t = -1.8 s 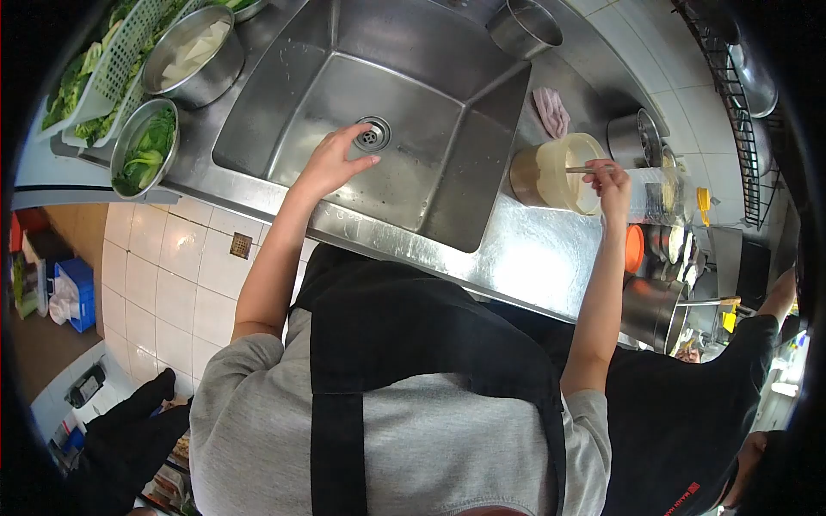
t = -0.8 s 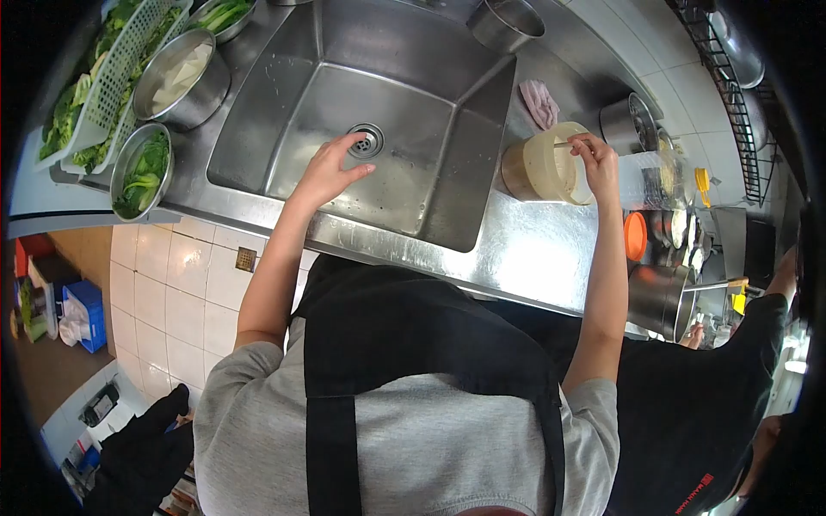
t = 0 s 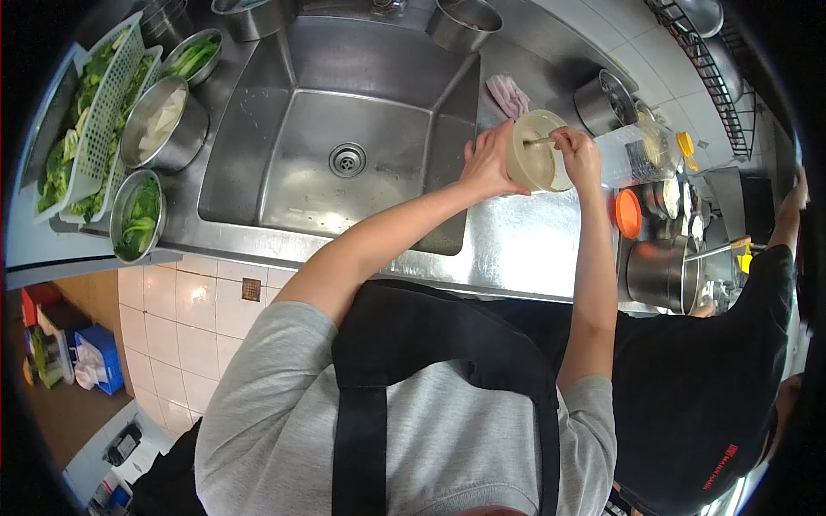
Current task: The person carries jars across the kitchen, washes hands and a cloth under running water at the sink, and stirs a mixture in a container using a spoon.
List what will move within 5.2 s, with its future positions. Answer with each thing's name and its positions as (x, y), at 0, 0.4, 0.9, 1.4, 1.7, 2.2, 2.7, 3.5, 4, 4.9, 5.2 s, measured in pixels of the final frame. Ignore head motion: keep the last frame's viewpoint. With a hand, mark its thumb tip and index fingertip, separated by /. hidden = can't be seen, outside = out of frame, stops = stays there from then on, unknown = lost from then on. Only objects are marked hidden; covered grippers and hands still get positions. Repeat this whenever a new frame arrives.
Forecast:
metal spoon: (539, 141) (543, 157) (537, 144) (539, 131) (536, 130) (538, 129) (540, 139) (536, 128) stops
yellowish plastic container of mixture: (532, 152) (527, 149) (524, 140) (522, 141) (522, 142) (521, 141) (524, 140) stops
left hand: (525, 195)/(511, 119) (510, 163)/(524, 108) (513, 160)/(517, 111) (511, 154)/(511, 108) (510, 152)/(515, 107) (510, 151)/(511, 105) (514, 153)/(512, 101) stops
right hand: (559, 132)/(556, 129) (554, 144)/(547, 147) (545, 131)/(540, 135) (550, 118)/(542, 123) (545, 115)/(539, 120) (543, 113)/(537, 119) (548, 118)/(543, 126) (543, 112)/(538, 119) (548, 107)/(543, 116) (554, 108)/(548, 113) (546, 110)/(541, 118)

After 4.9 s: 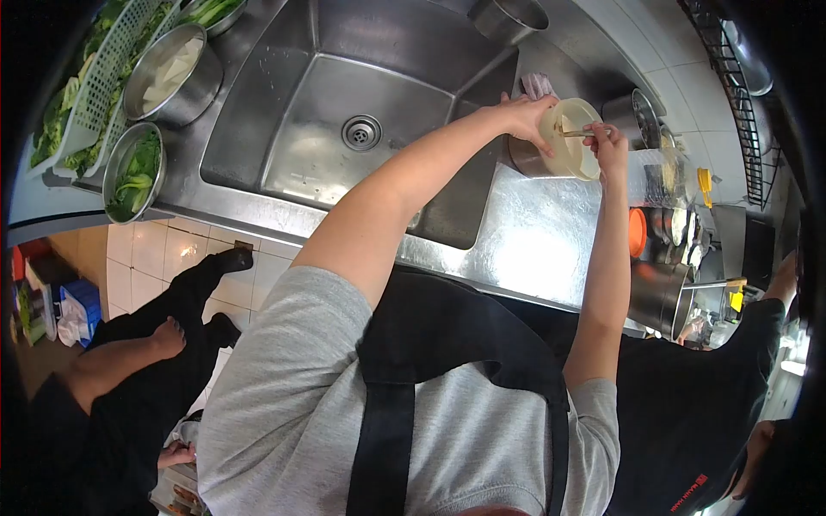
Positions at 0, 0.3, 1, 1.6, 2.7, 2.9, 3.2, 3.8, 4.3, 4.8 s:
metal spoon: (577, 133) (574, 136) (579, 143) (581, 143) (576, 156) (577, 156) (582, 148) stops
left hand: (549, 156)/(555, 103) (549, 156)/(554, 102) (551, 149)/(565, 96) (554, 150)/(563, 101) (556, 161)/(572, 120) (548, 159)/(566, 116) (550, 172)/(567, 115) stops
right hand: (592, 121)/(584, 125) (583, 121)/(577, 128) (592, 127)/(584, 131) (598, 125)/(590, 130) (585, 138)/(578, 147) (586, 139)/(580, 147) (594, 130)/(587, 138) (591, 131)/(584, 139) (599, 130)/(590, 137) (592, 129)/(584, 137)

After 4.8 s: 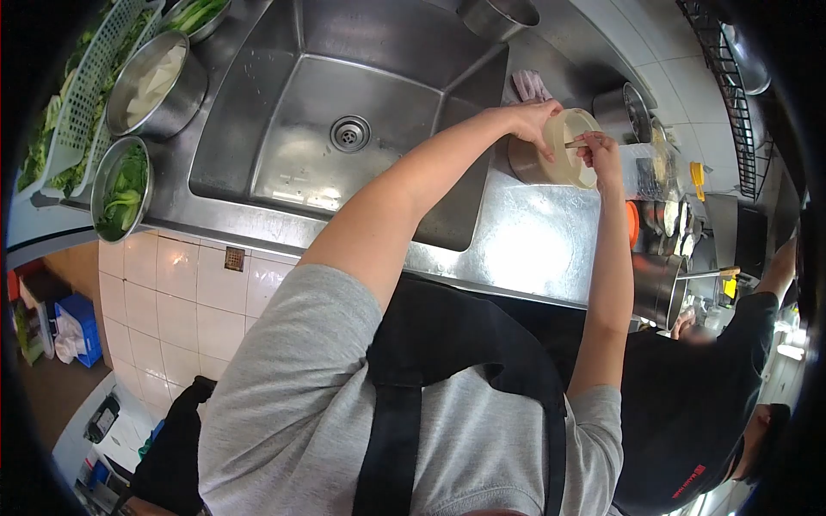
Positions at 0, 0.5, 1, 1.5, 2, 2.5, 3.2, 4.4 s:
left hand: (550, 159)/(558, 107) (542, 150)/(561, 100) (552, 161)/(564, 106) (550, 150)/(561, 104) (552, 154)/(558, 102) (549, 151)/(557, 104) (547, 153)/(552, 104) (388, 126)/(386, 100)
right hand: (586, 127)/(578, 135) (597, 125)/(588, 129) (585, 128)/(578, 134) (588, 130)/(581, 133) (591, 124)/(582, 130) (596, 124)/(587, 129) (604, 119)/(595, 124) (589, 136)/(580, 141)

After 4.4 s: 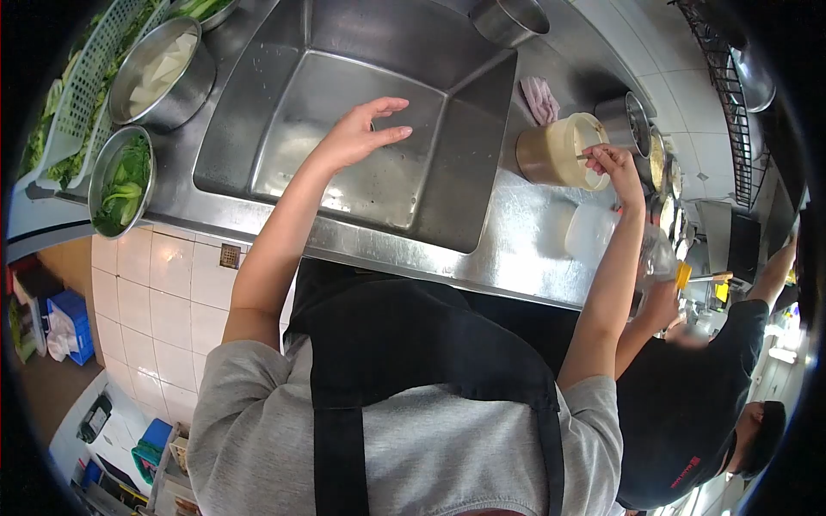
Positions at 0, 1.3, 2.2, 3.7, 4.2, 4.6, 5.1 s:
metal spoon: (585, 156) (581, 155) (585, 158) (587, 148) (592, 143) (590, 146) (590, 137)
left hand: (408, 128)/(405, 101) (443, 147)/(439, 121) (559, 169)/(564, 112) (558, 151)/(567, 107) (562, 154)/(568, 109) (563, 155)/(568, 111) (563, 154)/(572, 119)
right hand: (596, 146)/(588, 149) (593, 137)/(585, 144) (595, 141)/(586, 149) (598, 133)/(589, 136) (606, 126)/(597, 132) (601, 131)/(592, 135) (607, 124)/(596, 128)

